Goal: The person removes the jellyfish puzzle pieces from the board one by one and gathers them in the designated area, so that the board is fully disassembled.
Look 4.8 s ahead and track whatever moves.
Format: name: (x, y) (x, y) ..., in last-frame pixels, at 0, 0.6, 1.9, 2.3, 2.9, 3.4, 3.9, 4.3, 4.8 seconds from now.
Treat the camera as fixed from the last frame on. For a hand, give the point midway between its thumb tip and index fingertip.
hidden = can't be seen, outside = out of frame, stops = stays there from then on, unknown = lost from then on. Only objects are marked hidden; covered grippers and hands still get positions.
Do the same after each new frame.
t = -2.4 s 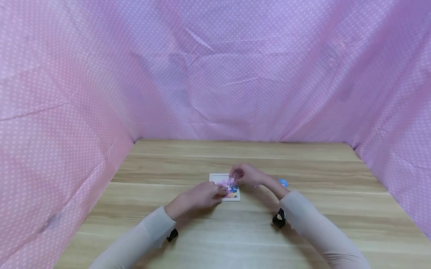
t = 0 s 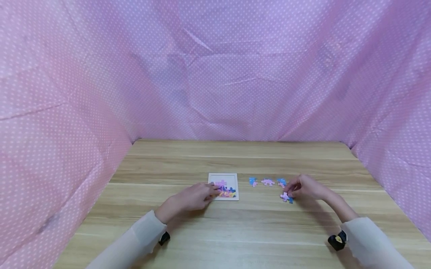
right hand: (287, 196) (287, 197) (273, 183) (256, 182) (238, 182) (227, 184) (222, 187) (222, 187) (224, 183)

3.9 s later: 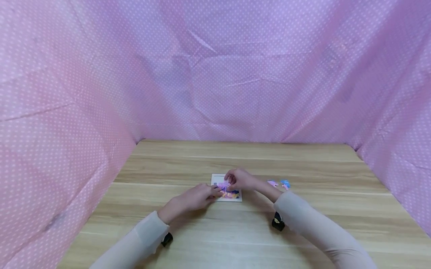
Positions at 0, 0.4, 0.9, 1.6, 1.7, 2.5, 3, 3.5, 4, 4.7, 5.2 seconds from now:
pink and purple puzzle piece: (226, 186) (226, 186) (227, 186) (232, 182) (234, 181) (252, 184) (263, 188) (273, 195) stops
right hand: (225, 188) (225, 188) (227, 184) (231, 178) (233, 178) (252, 182) (264, 187) (273, 194) (274, 193) (261, 183) (246, 181)

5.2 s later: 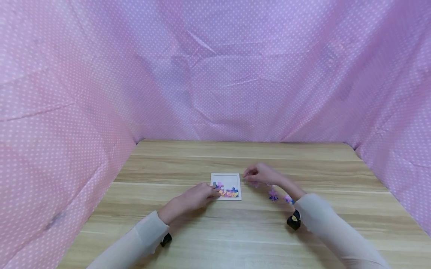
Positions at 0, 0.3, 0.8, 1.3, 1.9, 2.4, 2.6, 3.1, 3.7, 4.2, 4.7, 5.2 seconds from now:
green and pink puzzle piece: (218, 185) (218, 185) (218, 185) (218, 185) (218, 184) (218, 184) (218, 185) (218, 184) (219, 183) (225, 185) (238, 185) (251, 190)
right hand: (244, 180) (235, 181) (223, 184) (217, 186) (217, 188) (219, 188) (218, 187) (218, 187) (218, 185) (224, 185) (237, 184) (250, 191)

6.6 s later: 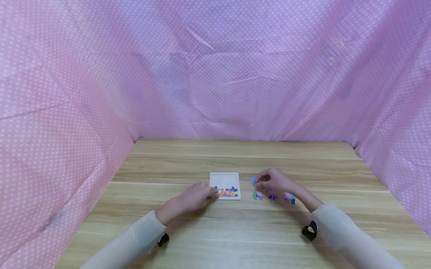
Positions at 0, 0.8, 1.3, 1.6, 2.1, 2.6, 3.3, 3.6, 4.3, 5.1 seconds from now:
yellow and blue corner puzzle piece: (234, 192) (234, 192) (234, 192) (234, 192) (234, 194) (234, 192) (235, 192) (238, 190) (260, 192) (285, 212)
left hand: (212, 202) (215, 201) (215, 201) (214, 203) (218, 201) (225, 203) (223, 203) (222, 203) (216, 202) (216, 202)
right hand: (256, 187) (235, 186) (231, 191) (229, 194) (230, 195) (230, 195) (233, 191) (238, 187) (260, 190) (283, 209)

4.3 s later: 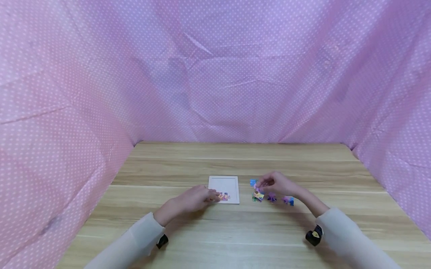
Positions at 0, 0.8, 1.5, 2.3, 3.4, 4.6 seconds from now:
yellow and blue corner puzzle piece: (259, 194) (284, 213) (286, 216) stops
right hand: (259, 191) (282, 210) (283, 214) (279, 206) (239, 193) (220, 198)

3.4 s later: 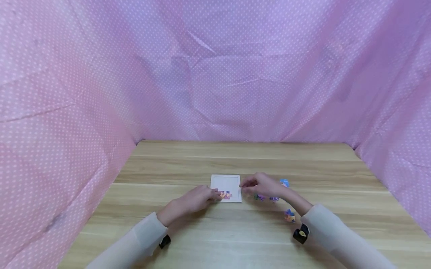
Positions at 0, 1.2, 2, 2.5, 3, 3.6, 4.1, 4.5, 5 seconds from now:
pink and orange puzzle piece: (226, 195) (226, 195) (224, 194) (225, 195) (226, 193) (235, 187) (252, 189) (262, 197) (271, 207)
right hand: (241, 191) (222, 196) (223, 198) (223, 198) (224, 196) (234, 190) (252, 189) (262, 197) (271, 208)

